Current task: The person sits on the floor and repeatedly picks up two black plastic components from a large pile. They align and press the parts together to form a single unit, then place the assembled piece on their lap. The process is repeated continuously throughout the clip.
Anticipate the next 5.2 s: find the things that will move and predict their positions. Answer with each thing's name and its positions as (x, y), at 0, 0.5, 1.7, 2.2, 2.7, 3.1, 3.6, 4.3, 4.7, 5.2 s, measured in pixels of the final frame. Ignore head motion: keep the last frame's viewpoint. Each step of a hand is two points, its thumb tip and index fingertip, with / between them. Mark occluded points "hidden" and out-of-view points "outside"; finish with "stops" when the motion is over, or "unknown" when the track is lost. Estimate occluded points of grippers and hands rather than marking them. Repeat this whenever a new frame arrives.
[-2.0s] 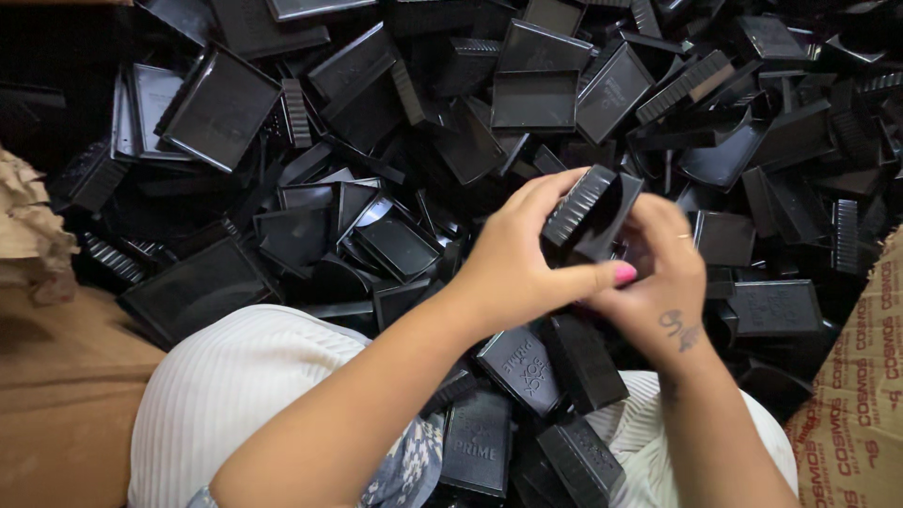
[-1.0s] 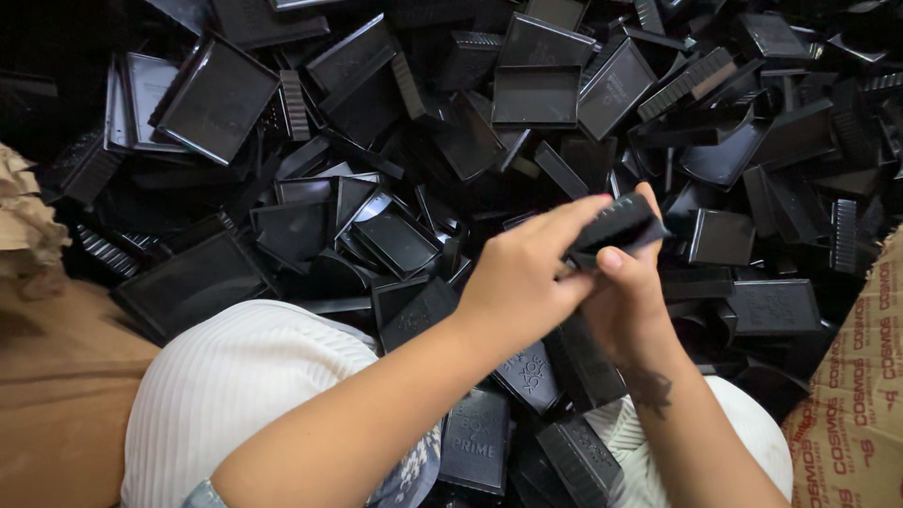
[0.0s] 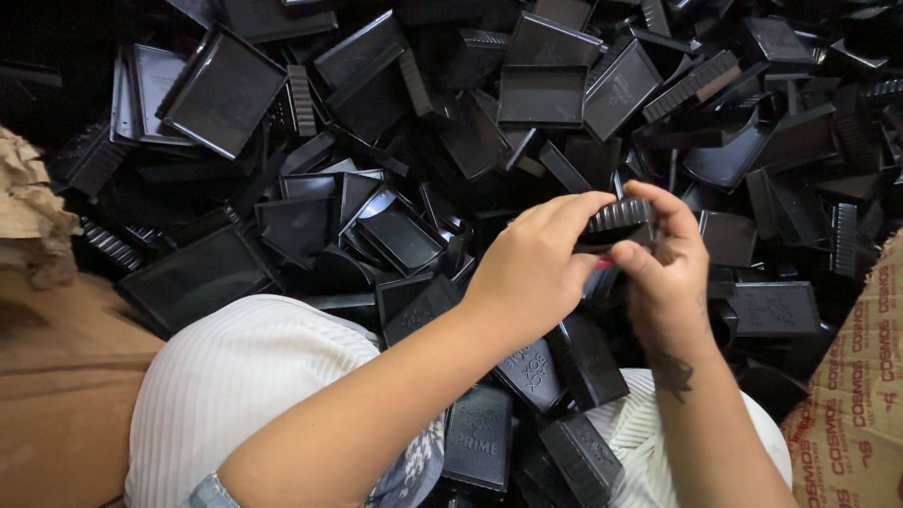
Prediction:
black ribbed plastic case: hidden hidden (664, 234) (622, 246) (584, 216) (611, 199) (612, 199) (625, 219) (601, 222) (533, 229)
left hand: (604, 258)/(607, 198) (604, 261)/(605, 211) (514, 278)/(519, 266) (600, 295)/(593, 186) (601, 231)/(582, 152) (608, 252)/(595, 175) (600, 260)/(594, 162) (599, 240)/(604, 189) (583, 197)/(589, 171) (506, 127)/(518, 210)
right hand: (617, 244)/(635, 179) (627, 242)/(635, 217) (683, 205)/(673, 199) (683, 201)/(624, 191) (580, 275)/(604, 192) (584, 266)/(637, 188) (588, 275)/(617, 189) (593, 259)/(608, 222) (652, 228)/(624, 217) (579, 250)/(599, 238)

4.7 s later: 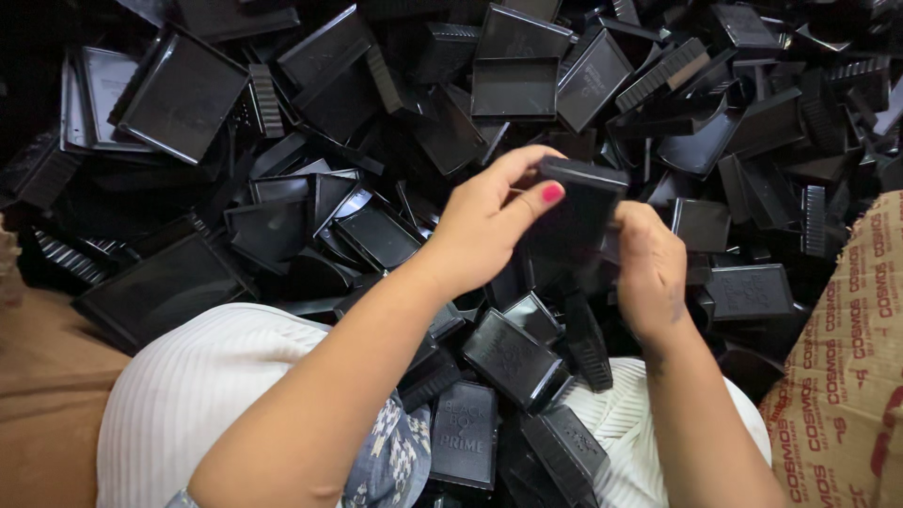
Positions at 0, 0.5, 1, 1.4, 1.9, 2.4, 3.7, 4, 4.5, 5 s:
black ribbed plastic case: (576, 214) (508, 223) (535, 200) (560, 224) (586, 274) (529, 236) (597, 286) (606, 303) (527, 361) (527, 361)
black ribbed plastic case: hidden hidden (579, 238) (594, 243) (607, 327) (569, 269) (620, 319) (621, 334) (485, 385) (485, 385)
left hand: (557, 191)/(562, 164) (476, 122)/(494, 206) (564, 195)/(531, 189) (610, 311)/(601, 191) (640, 318)/(609, 261) (599, 224)/(603, 217) (632, 375)/(604, 257) (640, 388)/(600, 259) (544, 413)/(554, 304) (548, 298)/(536, 232)
right hand: (626, 219)/(599, 209) (558, 243)/(578, 230) (603, 227)/(594, 233) (601, 248)/(605, 250) (757, 342)/(690, 267) (548, 335)/(651, 183) (690, 324)/(591, 258) (654, 278)/(607, 275) (643, 255)/(698, 188) (786, 252)/(835, 236)

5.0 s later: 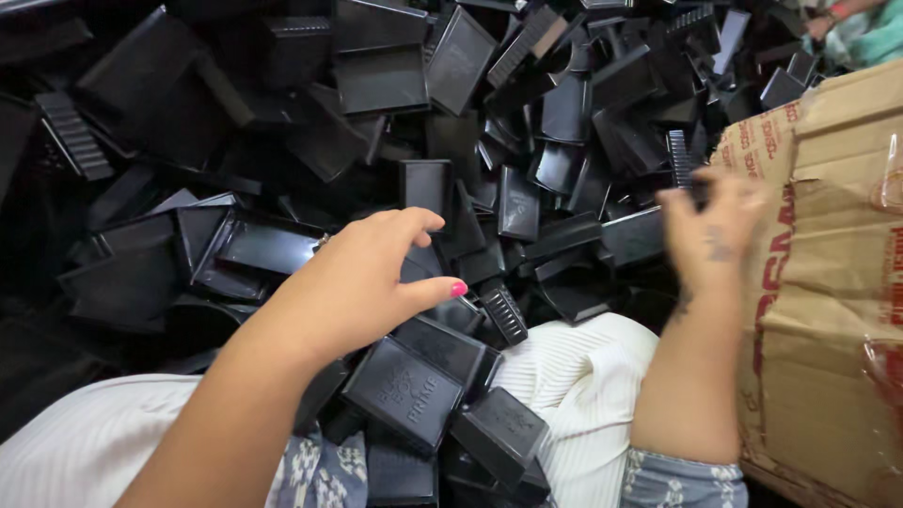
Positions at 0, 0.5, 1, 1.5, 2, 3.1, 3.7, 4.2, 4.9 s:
black ribbed plastic case: hidden (675, 184) (518, 179) (507, 226) (496, 211) (474, 216) (410, 215) (424, 265) (458, 280)
left hand: (453, 291)/(430, 226) (511, 300)/(483, 232) (503, 296)/(485, 229) (462, 251)/(486, 179) (487, 224)/(444, 181) (514, 277)/(470, 178) (449, 235)/(410, 154) (452, 223)/(417, 181) (500, 258)/(469, 197)
right hand: (664, 195)/(698, 172) (662, 190)/(691, 152) (536, 216)/(545, 176) (536, 213)/(498, 180) (523, 210)/(495, 177) (472, 306)/(470, 213) (582, 190)/(606, 167) (643, 204)/(674, 185) (576, 204)/(561, 202)

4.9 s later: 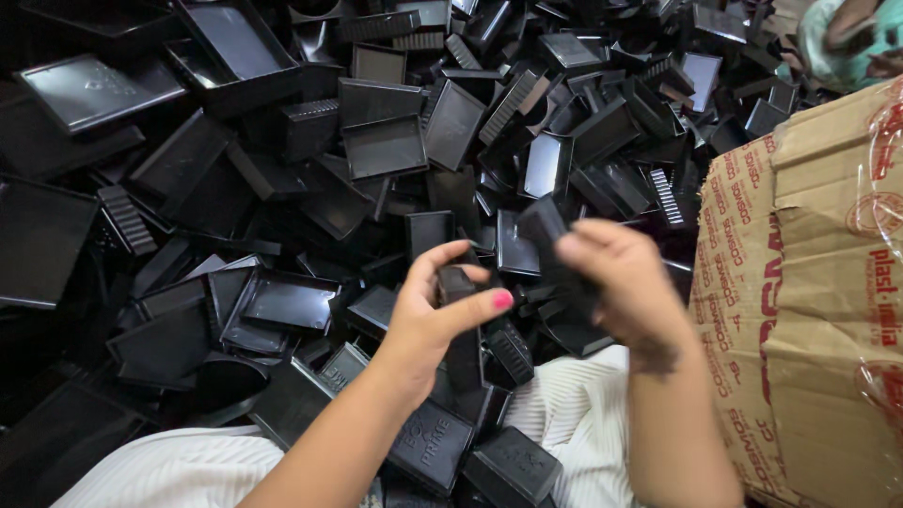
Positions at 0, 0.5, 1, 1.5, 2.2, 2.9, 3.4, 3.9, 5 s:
black ribbed plastic case: (461, 325) (452, 334) (470, 340) (460, 303) (444, 293) (484, 273) hidden hidden hidden
black ribbed plastic case: (557, 251) (463, 283) (492, 290) (505, 263) (496, 301) (507, 297) outside stops
black ribbed plastic case: hidden hidden hidden hidden hidden hidden (505, 246) (452, 280) (495, 276)
left hand: (498, 302)/(468, 246) (473, 277)/(451, 254) (498, 300)/(480, 244) (516, 323)/(477, 230) (512, 307)/(436, 210) (516, 325)/(482, 259) (329, 194)/(343, 170) (486, 287)/(441, 253) (469, 260)/(455, 206)
right hand: (567, 245)/(555, 244) (550, 315)/(564, 291) (528, 249)/(501, 225) (510, 345)/(498, 258) (526, 307)/(476, 262) (481, 336)/(487, 265) (487, 289)/(505, 235) (475, 307)/(467, 264) (517, 256)/(476, 234)

